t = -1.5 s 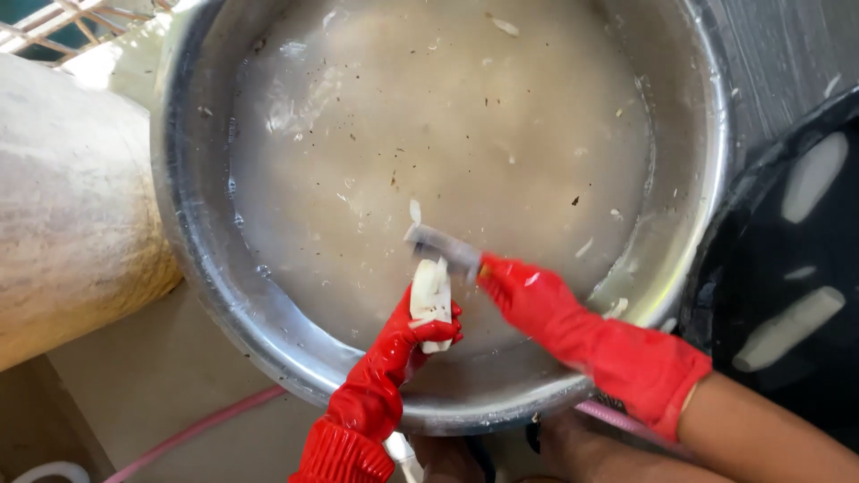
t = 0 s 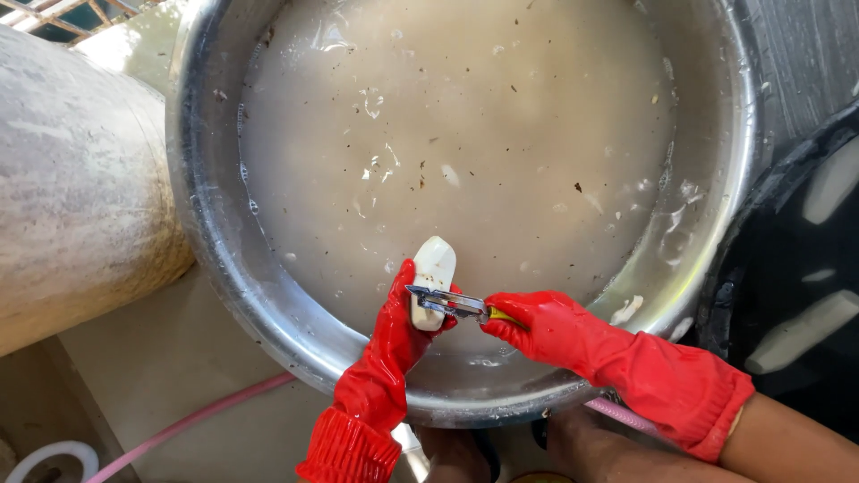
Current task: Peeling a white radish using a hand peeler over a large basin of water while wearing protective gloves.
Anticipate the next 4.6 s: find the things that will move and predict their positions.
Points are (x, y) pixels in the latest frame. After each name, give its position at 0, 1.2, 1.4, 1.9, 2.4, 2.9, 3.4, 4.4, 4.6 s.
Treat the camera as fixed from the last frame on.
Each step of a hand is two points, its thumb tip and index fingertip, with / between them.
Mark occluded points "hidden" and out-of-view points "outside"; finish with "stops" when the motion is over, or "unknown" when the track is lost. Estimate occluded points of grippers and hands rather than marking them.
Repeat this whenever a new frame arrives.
metal peeler with yellow handle: (466, 307) (494, 255) (469, 303) (465, 301) (474, 295) (510, 243) (474, 306) (474, 300) (475, 286)
left hand: (403, 257)/(447, 280) (429, 263)/(447, 274) (413, 255)/(428, 247) (419, 277)/(433, 275) (413, 264)/(450, 274) (418, 266)/(451, 279) (409, 264)/(429, 261) (403, 259)/(431, 263) (399, 259)/(434, 263)
right hand: (483, 324)/(488, 317) (502, 289)/(512, 269) (485, 319)/(490, 296) (480, 317)/(484, 300) (487, 314)/(493, 306) (513, 264)/(526, 254) (489, 327)/(500, 324) (489, 320)/(496, 324) (491, 303)/(504, 297)

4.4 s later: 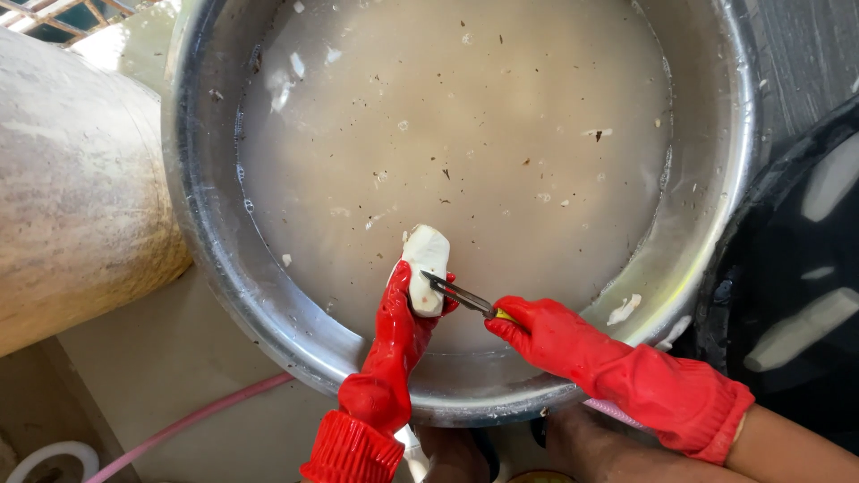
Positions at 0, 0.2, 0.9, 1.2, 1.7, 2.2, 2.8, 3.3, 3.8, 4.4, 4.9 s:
white radish piece: (427, 270) (425, 270) (432, 271) (428, 273) (440, 276) (448, 282) (455, 290) (451, 288) (443, 285) (430, 281) (452, 302)
metal peeler with yellow handle: (475, 302) (476, 288) (456, 296) (460, 277) (484, 257) (466, 284) (467, 270) (489, 253) (453, 295) (484, 253) (473, 258)
left hand: (403, 262)/(431, 265) (399, 261)/(435, 265) (410, 272)/(443, 264) (417, 273)/(444, 264) (421, 270)/(438, 258) (441, 271)/(466, 267) (473, 300)/(466, 286) (472, 310)/(448, 263) (455, 297)/(435, 262) (456, 295)/(432, 277) (475, 303)/(462, 274)
right hand: (490, 322)/(497, 326) (492, 305)/(505, 299) (475, 320)/(479, 301) (479, 302)/(487, 289) (492, 288)/(498, 276) (485, 301)/(491, 283) (488, 287)/(493, 266) (500, 281)/(504, 269) (483, 297)/(482, 276) (498, 283)/(506, 267) (494, 289)/(501, 271)

